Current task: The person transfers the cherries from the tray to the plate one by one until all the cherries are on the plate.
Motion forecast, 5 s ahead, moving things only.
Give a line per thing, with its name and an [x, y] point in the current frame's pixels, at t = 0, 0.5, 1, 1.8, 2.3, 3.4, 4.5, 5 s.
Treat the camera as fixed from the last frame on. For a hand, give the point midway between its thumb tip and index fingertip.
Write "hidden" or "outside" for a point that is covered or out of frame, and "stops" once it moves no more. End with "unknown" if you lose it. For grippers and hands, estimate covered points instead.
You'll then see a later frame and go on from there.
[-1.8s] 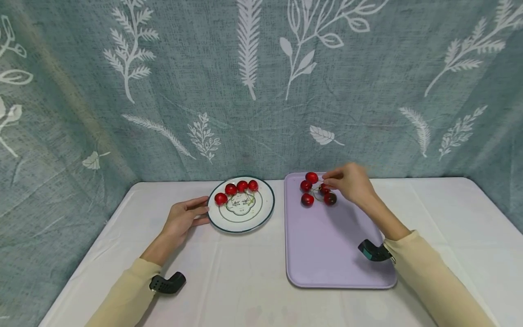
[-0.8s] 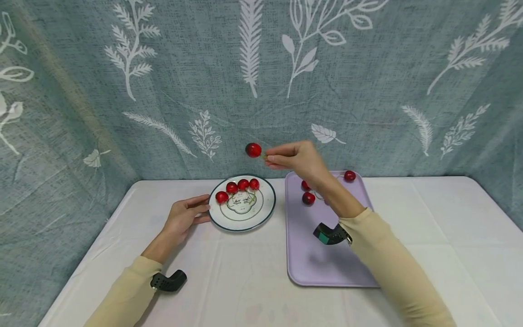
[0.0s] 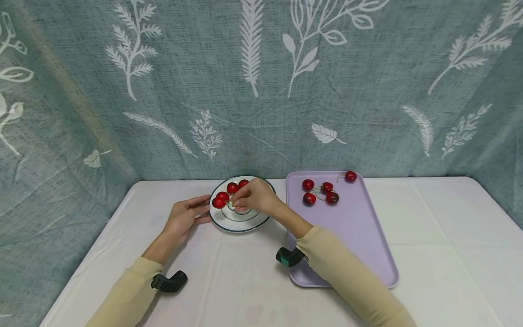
red cherry: [309, 199] [309, 199] [309, 199] [309, 199] [309, 199] [309, 199] [313, 196] [298, 195]
right hand: [224, 202] [229, 201] [232, 199] [239, 193] [257, 180] [309, 176] [305, 177] [292, 175]

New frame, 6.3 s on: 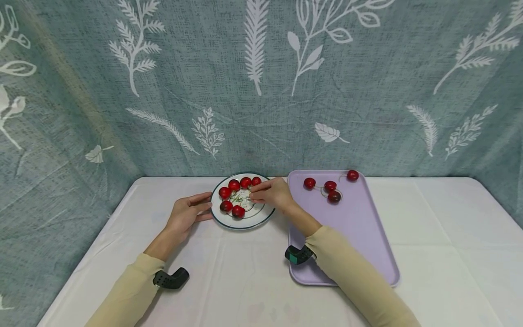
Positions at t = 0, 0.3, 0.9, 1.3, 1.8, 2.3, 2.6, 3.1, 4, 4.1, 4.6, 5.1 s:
red cherry: [238, 212] [234, 213] [230, 213] stops
red cherry: [330, 186] [330, 186] [330, 186] [330, 186] [330, 186] [330, 186] [330, 186] [330, 186] [330, 186] [330, 186] [333, 184] [338, 178]
right hand: [241, 192] [238, 197] [233, 198] [234, 199] [238, 188] [256, 177] [275, 180] [321, 177] [325, 197] [325, 198] [332, 190] [333, 172]

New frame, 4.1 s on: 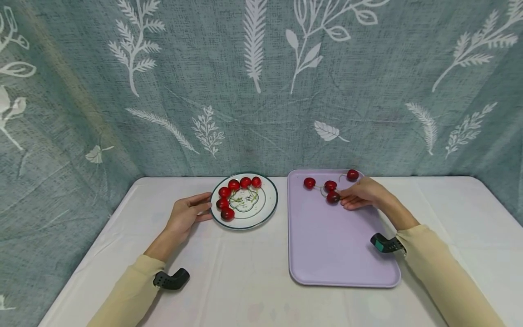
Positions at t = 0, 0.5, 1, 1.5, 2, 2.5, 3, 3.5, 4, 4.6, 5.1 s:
red cherry: [330, 186] [333, 182] [338, 176] [322, 159] [317, 165] [292, 186] [270, 200] [259, 205] [246, 215] [241, 216] [242, 214]
right hand: [325, 197] [332, 188] [333, 170] [321, 154] [312, 155] [287, 170] [264, 183] [255, 188] [238, 199] [230, 202] [238, 198]

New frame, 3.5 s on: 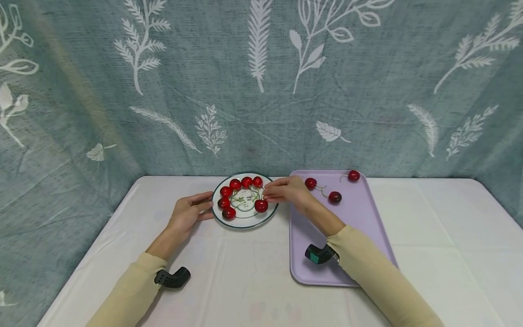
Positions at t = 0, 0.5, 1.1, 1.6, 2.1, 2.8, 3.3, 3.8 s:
red cherry: [261, 205] [247, 215] [242, 216] stops
right hand: [256, 187] [239, 198] [231, 202] [239, 197] [256, 178] [311, 165] [322, 175] [312, 184]

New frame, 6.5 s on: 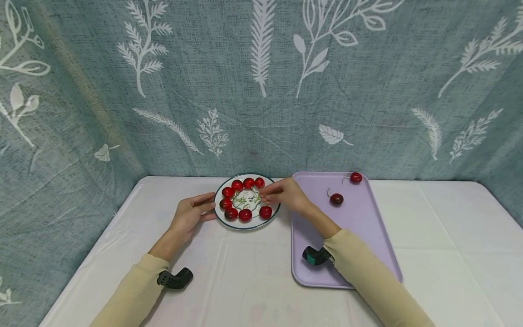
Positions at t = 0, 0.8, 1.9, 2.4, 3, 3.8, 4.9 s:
dark red cherry: [337, 199] [337, 199] [337, 199] [337, 199] [336, 203] [330, 205] [310, 194]
right hand: [253, 194] [244, 199] [281, 176] [310, 176] [313, 189] [311, 188] [295, 174]

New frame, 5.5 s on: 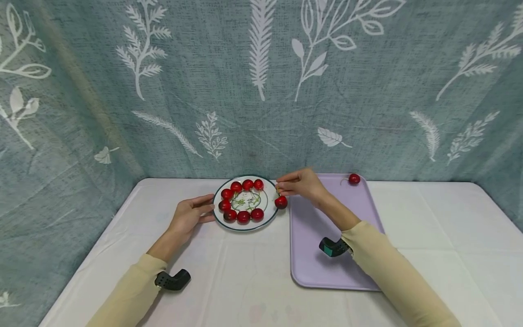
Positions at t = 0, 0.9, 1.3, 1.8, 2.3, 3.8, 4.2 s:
dark red cherry: [281, 202] [267, 212] [265, 209] stops
red cherry: [354, 179] [354, 179] [354, 179] [354, 179] [354, 179] hidden [363, 193]
right hand: [269, 182] [245, 199] [246, 196] [264, 186] [283, 183] [335, 178] [339, 182]

